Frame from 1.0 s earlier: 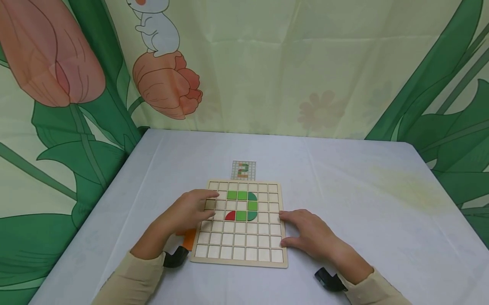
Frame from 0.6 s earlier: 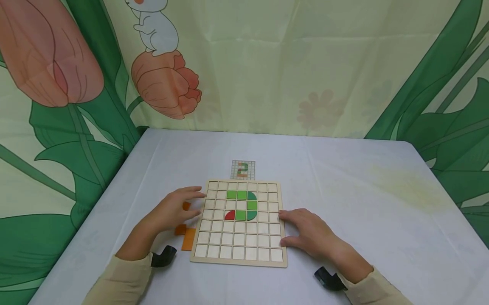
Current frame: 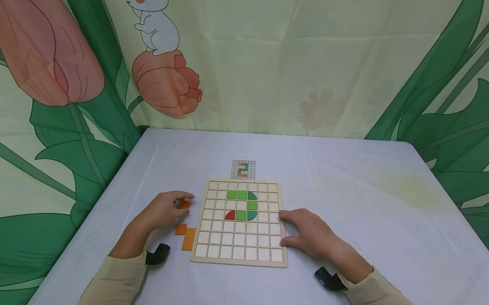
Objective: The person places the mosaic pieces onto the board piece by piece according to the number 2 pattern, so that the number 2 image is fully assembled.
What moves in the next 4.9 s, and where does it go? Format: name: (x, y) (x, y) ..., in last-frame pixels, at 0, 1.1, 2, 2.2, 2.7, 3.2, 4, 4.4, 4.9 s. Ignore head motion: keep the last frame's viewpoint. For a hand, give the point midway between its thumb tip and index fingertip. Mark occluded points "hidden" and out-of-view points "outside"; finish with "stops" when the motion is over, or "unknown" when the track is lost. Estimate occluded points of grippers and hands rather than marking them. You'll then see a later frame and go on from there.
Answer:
orange square mosaic tile: (185, 205) (186, 207) (185, 206) (186, 206) (186, 206) (187, 206) (204, 212) (213, 215) (221, 221)
left hand: (194, 206) (187, 214) (186, 209) (186, 208) (187, 209) (189, 209) (205, 214) (213, 217) (222, 224)

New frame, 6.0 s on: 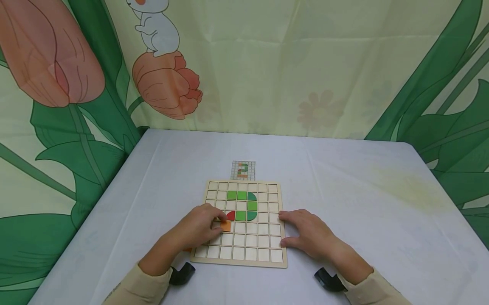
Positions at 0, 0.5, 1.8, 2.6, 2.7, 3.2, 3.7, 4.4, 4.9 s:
orange square mosaic tile: (190, 235) (190, 235) (190, 235) (190, 235) (190, 235) (190, 235) (190, 231) (193, 222) (195, 215)
orange square mosaic tile: (187, 245) (187, 245) (187, 245) (187, 245) (187, 245) (187, 245) (188, 242) (191, 232) (193, 224)
left hand: (227, 228) (226, 227) (228, 227) (203, 222) (199, 223) (192, 237) (191, 235) (195, 228) (196, 223)

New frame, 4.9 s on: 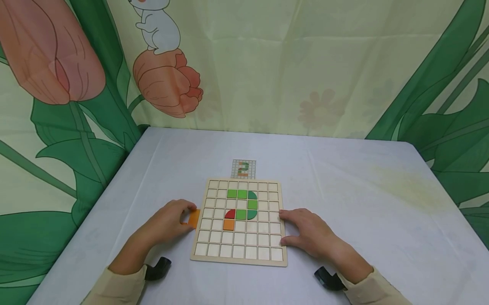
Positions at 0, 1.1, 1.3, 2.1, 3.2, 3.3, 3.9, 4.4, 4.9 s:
orange square mosaic tile: hidden (182, 227) (183, 225) (191, 221) (222, 233) (223, 234) (227, 236) stops
left hand: (196, 221) (185, 228) (186, 229) (193, 223) (225, 235) (226, 236) (229, 238) (231, 239) (229, 235)

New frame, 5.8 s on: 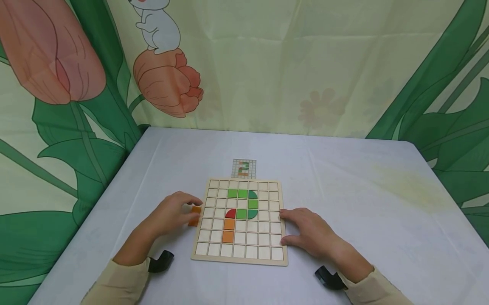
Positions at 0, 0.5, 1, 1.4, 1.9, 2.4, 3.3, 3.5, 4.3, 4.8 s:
orange square mosaic tile: (196, 210) (196, 212) (196, 211) (197, 209) (196, 208) (193, 206) (219, 219) (224, 222) (234, 228) (236, 231)
left hand: (203, 211) (199, 211) (198, 212) (198, 210) (197, 211) (195, 209) (219, 222) (225, 224) (235, 230) (238, 232)

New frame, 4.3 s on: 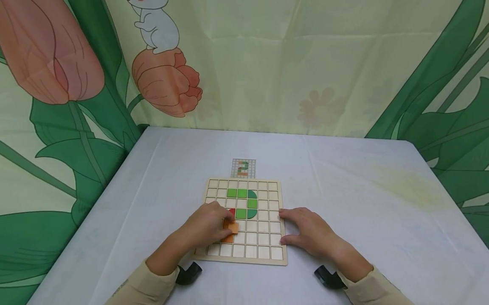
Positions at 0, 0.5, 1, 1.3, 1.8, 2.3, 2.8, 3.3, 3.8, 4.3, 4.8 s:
orange square mosaic tile: (233, 228) (235, 231) (239, 236) stops
left hand: (235, 230) (237, 231) (241, 237) (241, 237) (242, 240) (243, 239) (243, 239) (232, 228) (213, 223) (199, 223) (194, 221)

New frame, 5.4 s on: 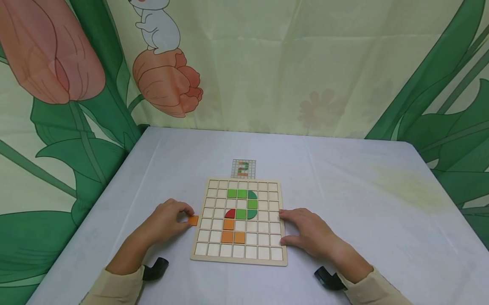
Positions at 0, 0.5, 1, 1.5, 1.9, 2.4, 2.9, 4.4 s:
orange square mosaic tile: (193, 220) (197, 215) (212, 218) (228, 224) (236, 226) (245, 227) (249, 230) (252, 239)
left hand: (193, 223) (198, 217) (214, 221) (229, 227) (239, 229) (249, 230) (252, 232) (256, 241)

